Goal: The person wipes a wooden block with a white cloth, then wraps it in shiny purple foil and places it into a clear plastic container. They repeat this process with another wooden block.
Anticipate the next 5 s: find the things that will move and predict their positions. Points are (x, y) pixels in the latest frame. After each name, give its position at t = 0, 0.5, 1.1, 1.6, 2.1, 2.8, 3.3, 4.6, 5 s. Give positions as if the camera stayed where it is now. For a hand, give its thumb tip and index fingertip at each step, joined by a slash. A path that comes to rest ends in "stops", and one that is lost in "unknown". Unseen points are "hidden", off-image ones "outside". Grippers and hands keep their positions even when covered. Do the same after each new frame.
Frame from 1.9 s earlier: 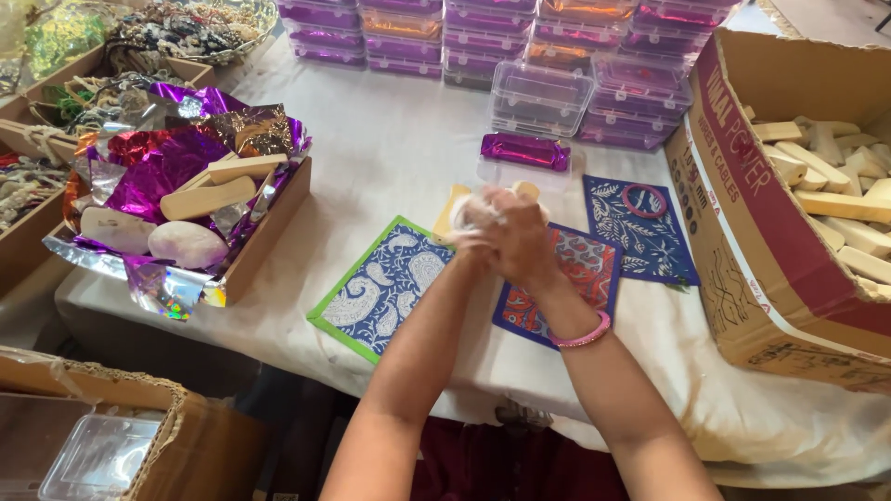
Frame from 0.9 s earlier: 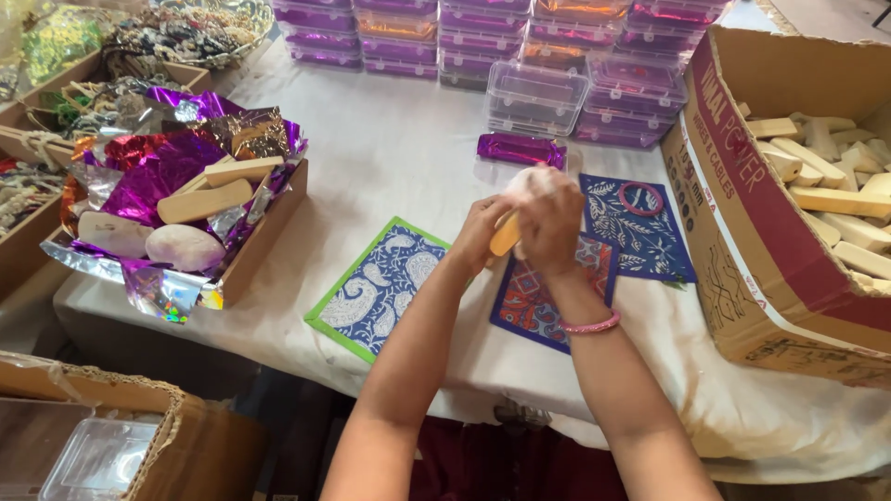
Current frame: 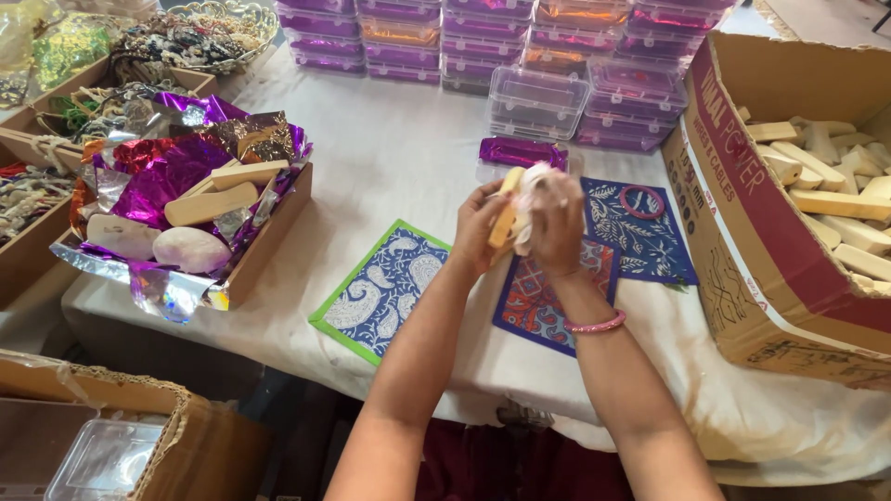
white cloth: (535, 192) (544, 186) (534, 183) (533, 186) (525, 187) (528, 187) (529, 185) (513, 189) (523, 194)
pale wooden block: (504, 212) (515, 214) (506, 229) (508, 229) (506, 231) (506, 238) (507, 238) (500, 243) (490, 207)
pale wooden block: (512, 217) hidden hidden hidden hidden hidden hidden hidden (500, 238)
left hand: (507, 196)/(512, 186) (517, 195)/(528, 194) (513, 202)/(520, 198) (511, 201)/(522, 201) (505, 199)/(519, 201) (509, 202)/(525, 210) (503, 196)/(522, 204) (501, 200)/(514, 204) (491, 189)/(499, 185)
right hand: (534, 203)/(541, 183) (540, 194)/(552, 168) (525, 202)/(535, 175) (526, 197)/(528, 179) (518, 205)/(521, 186) (514, 204)/(522, 180) (511, 206)/(522, 185) (503, 207)/(510, 182) (512, 205)/(526, 181)

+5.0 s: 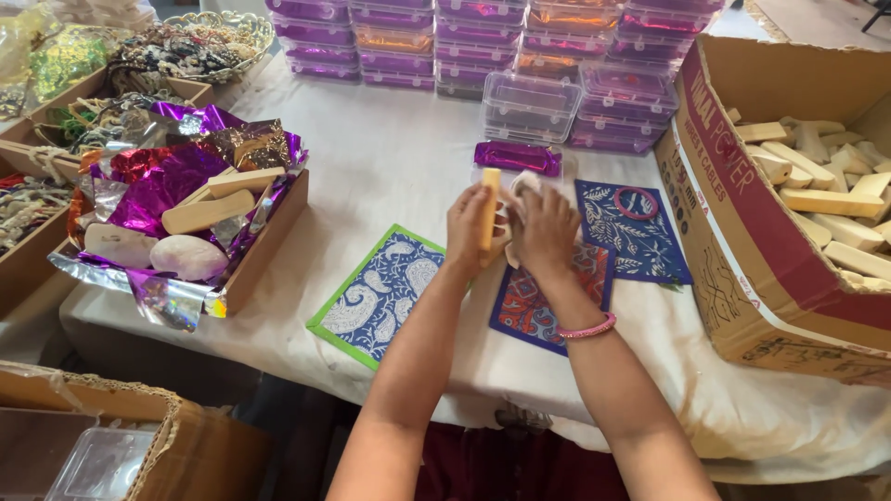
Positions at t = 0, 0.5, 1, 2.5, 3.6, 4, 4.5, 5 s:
white cloth: (521, 195) (513, 183) (509, 185) (583, 207) (545, 199) (540, 177) (474, 181) (538, 180)
pale wooden block: (489, 209) (496, 242) (490, 235) (448, 195) (510, 208) (505, 243) (512, 237) (519, 230)
pale wooden block: (498, 239) (498, 240) (498, 240) (487, 227) hidden hidden hidden (526, 236)
left hand: (489, 191)/(497, 186) (504, 202)/(517, 204) (491, 197)/(502, 192) (427, 183)/(447, 184) (501, 206)/(492, 182) (514, 213)/(524, 209) (473, 200)/(491, 194) (517, 213)/(531, 211)
right hand: (510, 206)/(524, 182) (498, 212)/(509, 185) (503, 209)/(506, 188) (496, 241)/(496, 218) (529, 205)/(532, 193) (523, 195)/(529, 173) (477, 224)/(474, 215) (541, 188)/(547, 166)

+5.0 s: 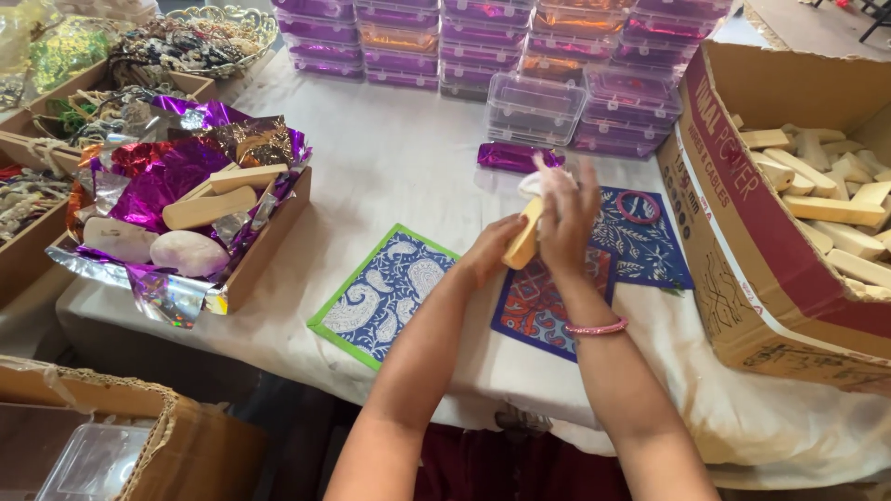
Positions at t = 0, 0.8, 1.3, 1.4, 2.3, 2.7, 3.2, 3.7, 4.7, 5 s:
white cloth: (546, 184) (518, 216) (467, 219) (489, 212) (517, 208) (550, 193) (525, 218) (525, 217) (538, 242) (501, 259)
pale wooden block: (523, 234) (511, 242) (472, 201) (487, 211) (499, 210) (517, 241) (509, 225) (503, 226) (520, 239) (476, 208)
pale wooden block: (530, 239) (511, 233) (487, 194) (502, 191) (517, 229) (524, 246) (520, 225) (513, 223) (493, 206) (487, 201)
left hand: (523, 216)/(536, 215) (523, 263)/(512, 216) (466, 184)/(473, 182) (478, 191)/(493, 193) (491, 196)/(510, 189) (525, 211)/(534, 209) (504, 201)/(513, 192) (503, 202)/(510, 187) (530, 220)/(532, 208) (469, 189)/(473, 180)
right hand: (548, 192)/(554, 169) (518, 211)/(526, 212) (477, 235)/(482, 220) (490, 225)/(491, 209) (498, 229)/(498, 219) (547, 198)/(551, 184) (528, 199)/(535, 191) (525, 204)/(530, 196) (553, 192)/(542, 198) (500, 207)/(491, 201)

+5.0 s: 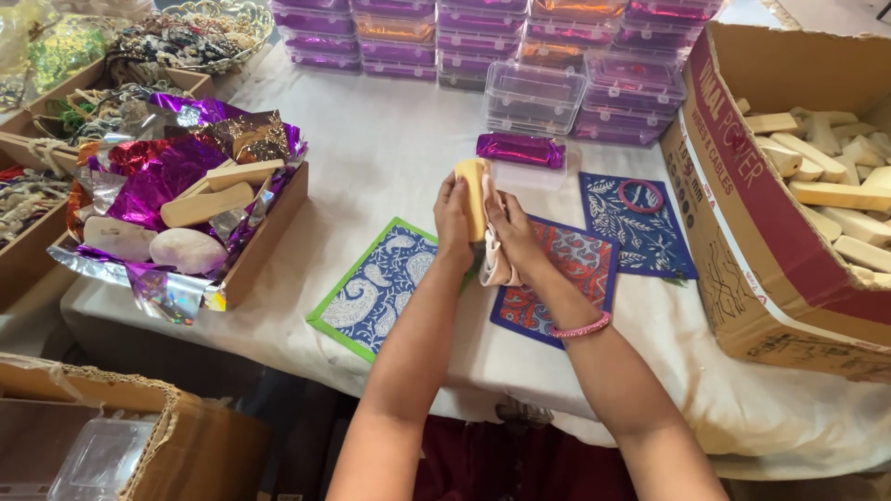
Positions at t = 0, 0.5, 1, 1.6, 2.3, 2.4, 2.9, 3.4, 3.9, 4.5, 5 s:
white cloth: (497, 250) (506, 254) (525, 250) (509, 277) (509, 273) (509, 272) (500, 259) (502, 200) (499, 261) (532, 220) (540, 217)
pale wooden block: (472, 199) (486, 201) (512, 213) (477, 202) (478, 201) (480, 201) (453, 196) (460, 195) (467, 195) hidden hidden
pale wooden block: (483, 192) (497, 198) (525, 210) (488, 199) (490, 198) (492, 198) (469, 193) (473, 191) (478, 189) hidden hidden
left hand: (465, 180)/(469, 171) (478, 181)/(487, 170) (506, 191)/(514, 179) (467, 180)/(471, 172) (469, 177)/(473, 170) (471, 180)/(473, 172) (435, 181)/(438, 173) (480, 184)/(503, 183) (460, 180)/(457, 156) (490, 227)/(481, 184) (488, 228)/(482, 178)
right hand: (496, 198)/(487, 192) (505, 203)/(509, 190) (536, 190)/(527, 199) (479, 255)/(493, 185) (477, 244)/(496, 184) (487, 227)/(495, 183) (486, 237)/(494, 196) (468, 224)/(474, 182) (476, 225)/(490, 180) (482, 220)/(484, 200) (483, 221)/(487, 194)

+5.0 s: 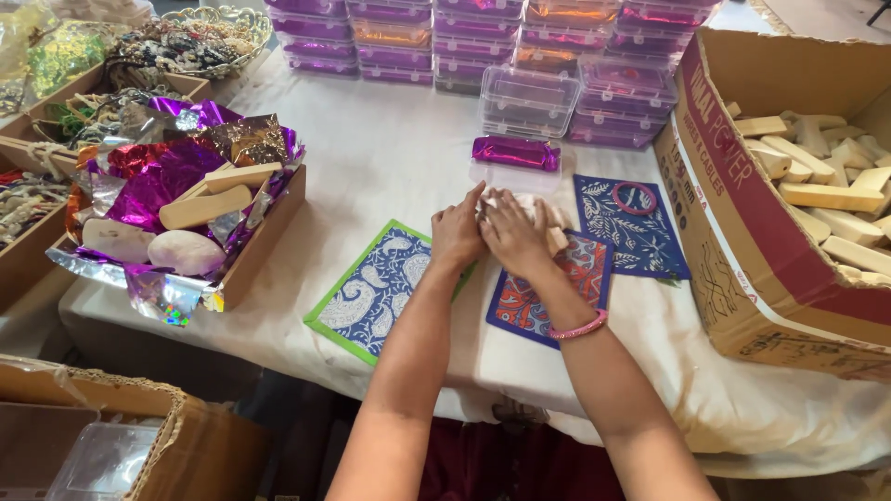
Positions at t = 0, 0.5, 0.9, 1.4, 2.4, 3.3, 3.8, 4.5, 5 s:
white cloth: (540, 220) (539, 219) (535, 201) (508, 220) (538, 188) (543, 205) (517, 202) (540, 198) (502, 179)
pale wooden block: hidden hidden (500, 225) (477, 188) (523, 218) (521, 233) (480, 199) (519, 228) (478, 179)
pale wooden block: hidden hidden (500, 214) (491, 186) (532, 225) hidden hidden hidden hidden
left hand: (489, 231)/(482, 182) (490, 231)/(480, 182) (509, 245)/(492, 201) (491, 198)/(468, 196) (529, 240)/(516, 205) (531, 230)/(523, 211) (485, 190)/(481, 171) (526, 218)/(525, 193) (476, 193)/(494, 184)
right hand: (484, 225)/(487, 197) (477, 227)/(483, 207) (522, 207)/(535, 207) (507, 209)/(530, 208) (546, 186)/(551, 181) (554, 182)/(545, 186) (508, 199)/(507, 176) (557, 183)/(548, 172) (475, 228)/(472, 195)

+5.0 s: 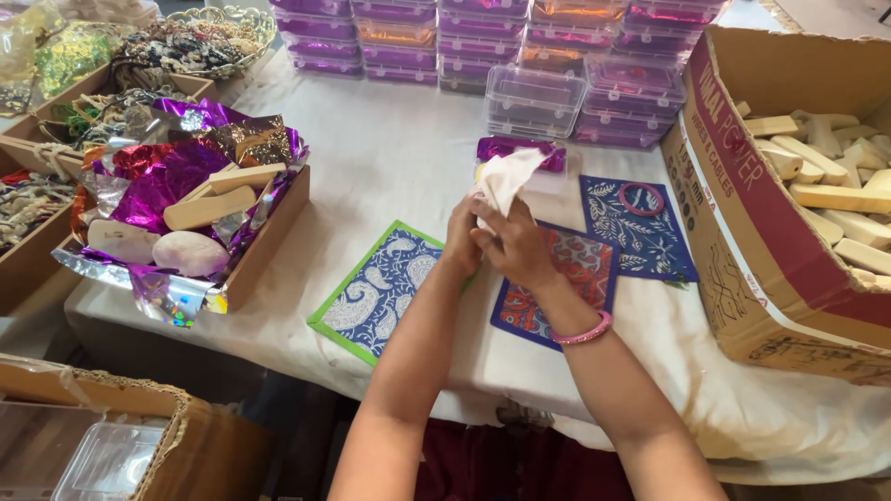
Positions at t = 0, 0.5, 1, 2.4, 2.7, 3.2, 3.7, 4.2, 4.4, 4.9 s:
white cloth: (507, 178) (548, 184) (519, 191) (530, 213) (578, 183) (563, 198) (598, 221) stops
pale wooden block: (482, 178) (518, 228) (481, 191) hidden (511, 235) (490, 230) (487, 235) (484, 240) stops
left hand: (479, 193)/(498, 183) (523, 241)/(511, 192) (492, 192)/(478, 171) (492, 250)/(484, 174) (502, 258)/(491, 183) (507, 256)/(485, 180) (496, 254)/(487, 181) (391, 202)/(370, 159) (224, 228)/(183, 204) (134, 228)/(110, 222)
right hand: (479, 227)/(476, 194) (542, 187)/(539, 174) (505, 207)/(505, 185) (489, 221)/(484, 215) (554, 198)/(563, 184) (492, 204)/(503, 179) (490, 226)/(499, 214) (484, 234)/(489, 218) stops

